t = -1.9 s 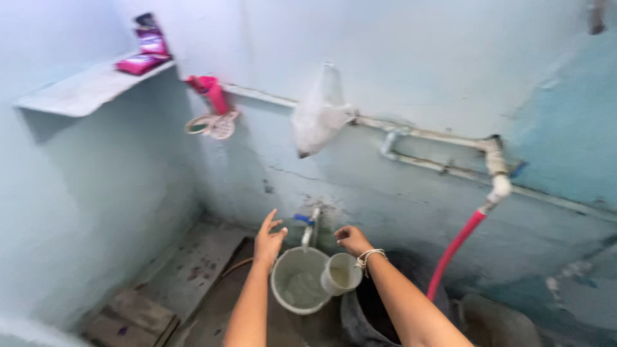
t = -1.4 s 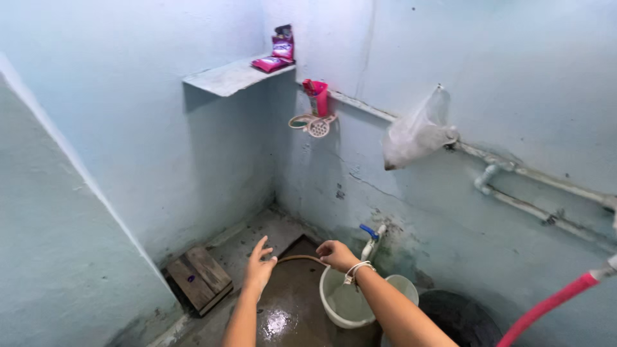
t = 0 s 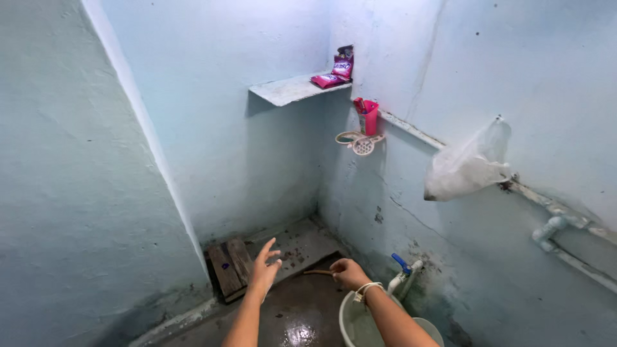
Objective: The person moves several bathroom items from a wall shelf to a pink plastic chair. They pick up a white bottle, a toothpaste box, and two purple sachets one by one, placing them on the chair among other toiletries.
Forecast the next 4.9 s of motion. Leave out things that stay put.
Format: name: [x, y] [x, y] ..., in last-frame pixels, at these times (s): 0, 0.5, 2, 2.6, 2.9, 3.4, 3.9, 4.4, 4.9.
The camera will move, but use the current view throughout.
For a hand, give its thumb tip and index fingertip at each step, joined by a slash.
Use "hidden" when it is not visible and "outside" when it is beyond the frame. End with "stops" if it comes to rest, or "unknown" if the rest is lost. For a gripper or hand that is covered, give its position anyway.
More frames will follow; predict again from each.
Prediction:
left hand: [279, 262]/[274, 240] [272, 254]/[269, 234] [289, 194]/[285, 180] [275, 187]/[274, 174] [278, 184]/[277, 172] [292, 168]/[291, 156] [299, 162]/[298, 152] [291, 150]/[291, 141] [287, 147]/[287, 138]
right hand: [334, 273]/[332, 268] [322, 250]/[325, 252] [338, 190]/[339, 196] [327, 184]/[331, 190] [329, 186]/[332, 192] [337, 169]/[338, 176] [336, 168]/[338, 176] [333, 154]/[335, 160] [334, 121]/[343, 119]

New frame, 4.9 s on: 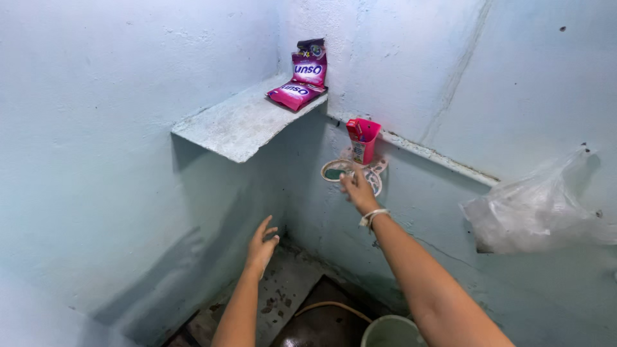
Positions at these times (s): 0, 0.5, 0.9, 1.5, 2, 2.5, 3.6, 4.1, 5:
red Closeup toothpaste box: [355, 132] [355, 132] [355, 132] [355, 132] [356, 126] [287, 93] [247, 113] stops
left hand: [276, 238]/[270, 217] [265, 229]/[259, 210] [305, 177]/[302, 169] [279, 114]/[275, 104] [245, 112]/[240, 106] [233, 114]/[228, 103] [236, 120]/[219, 98] stops
right hand: [342, 176]/[349, 166] [343, 139]/[367, 120] [338, 132]/[361, 110] [327, 125]/[352, 109] [339, 117]/[347, 113] [262, 103]/[268, 95] [246, 107]/[248, 96] stops

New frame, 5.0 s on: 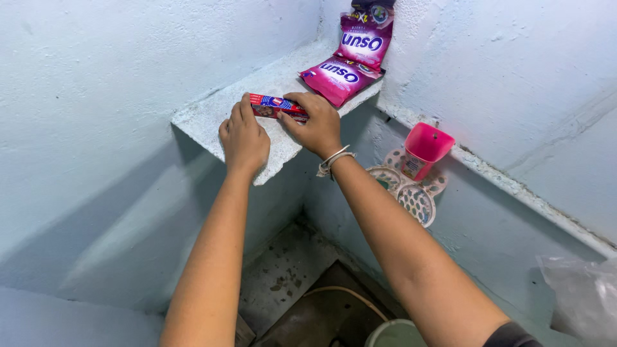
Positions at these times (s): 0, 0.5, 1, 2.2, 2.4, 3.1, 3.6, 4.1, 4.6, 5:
red Closeup toothpaste box: [279, 108] [276, 108] [275, 112] [393, 58] [438, 59] outside outside outside hidden hidden
left hand: [256, 127]/[245, 94] [258, 127]/[242, 95] [253, 131]/[242, 98] [364, 65]/[356, 38] [410, 69]/[403, 23] outside outside outside unknown
right hand: [280, 116]/[286, 99] [278, 116]/[285, 100] [277, 119]/[284, 103] [409, 78]/[427, 55] [459, 83]/[478, 58] outside outside outside unknown

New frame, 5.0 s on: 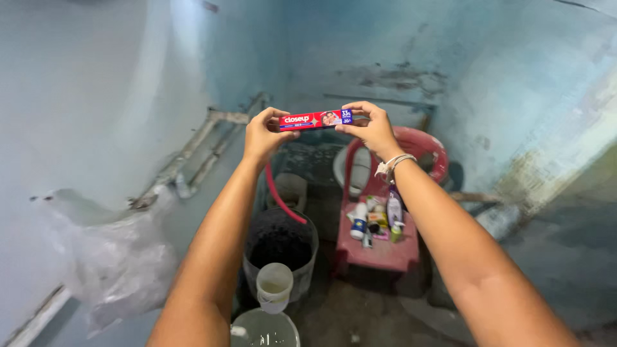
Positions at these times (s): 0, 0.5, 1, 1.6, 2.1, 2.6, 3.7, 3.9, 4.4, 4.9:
red Closeup toothpaste box: [315, 120] [384, 138] [443, 166] [483, 178] [478, 192] [456, 186] [473, 136] [469, 135] [459, 124] [442, 109]
left hand: [297, 137]/[289, 119] [358, 148]/[351, 129] [402, 169]/[396, 149] [443, 175]/[436, 160] [451, 186]/[451, 169] [433, 189]/[436, 170] [436, 147]/[435, 135] [435, 147]/[432, 136] [428, 137]/[427, 126] [416, 123]/[415, 114]
right hand: [339, 129]/[344, 110] [405, 146]/[411, 128] [456, 163]/[454, 151] [490, 188]/[493, 172] [477, 210]/[490, 193] [469, 202]/[480, 190] [481, 154]/[489, 143] [477, 151]/[484, 143] [467, 141]/[475, 133] [451, 126]/[460, 119]

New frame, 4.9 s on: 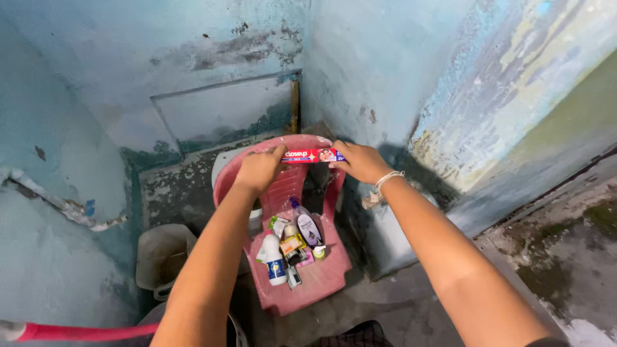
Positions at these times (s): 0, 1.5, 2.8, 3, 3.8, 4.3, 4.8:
red Closeup toothpaste box: [312, 155] [284, 178] [277, 201] [278, 197] [303, 219] stops
left hand: [285, 167]/[280, 154] [275, 187]/[268, 180] [268, 210]/[260, 208] [268, 210]/[259, 208] [269, 180]/[259, 174] [244, 122]/[236, 116] [282, 141]/[272, 132]
right hand: [330, 165]/[337, 149] [294, 184]/[294, 171] [287, 200]/[290, 198] [290, 198]/[292, 196] [313, 163]/[316, 164] [311, 98]/[315, 106] [353, 121]/[353, 127]

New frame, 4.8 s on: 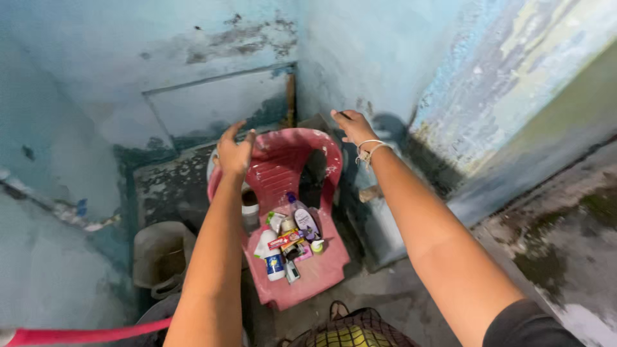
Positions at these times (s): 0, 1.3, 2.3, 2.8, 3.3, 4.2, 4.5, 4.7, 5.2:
left hand: [253, 134]/[243, 124] [235, 98]/[221, 91] [90, 258]/[59, 266] outside outside unknown
right hand: [333, 112]/[335, 119] [304, 56]/[310, 68] [143, 150]/[149, 153] [87, 297]/[99, 297] outside outside unknown

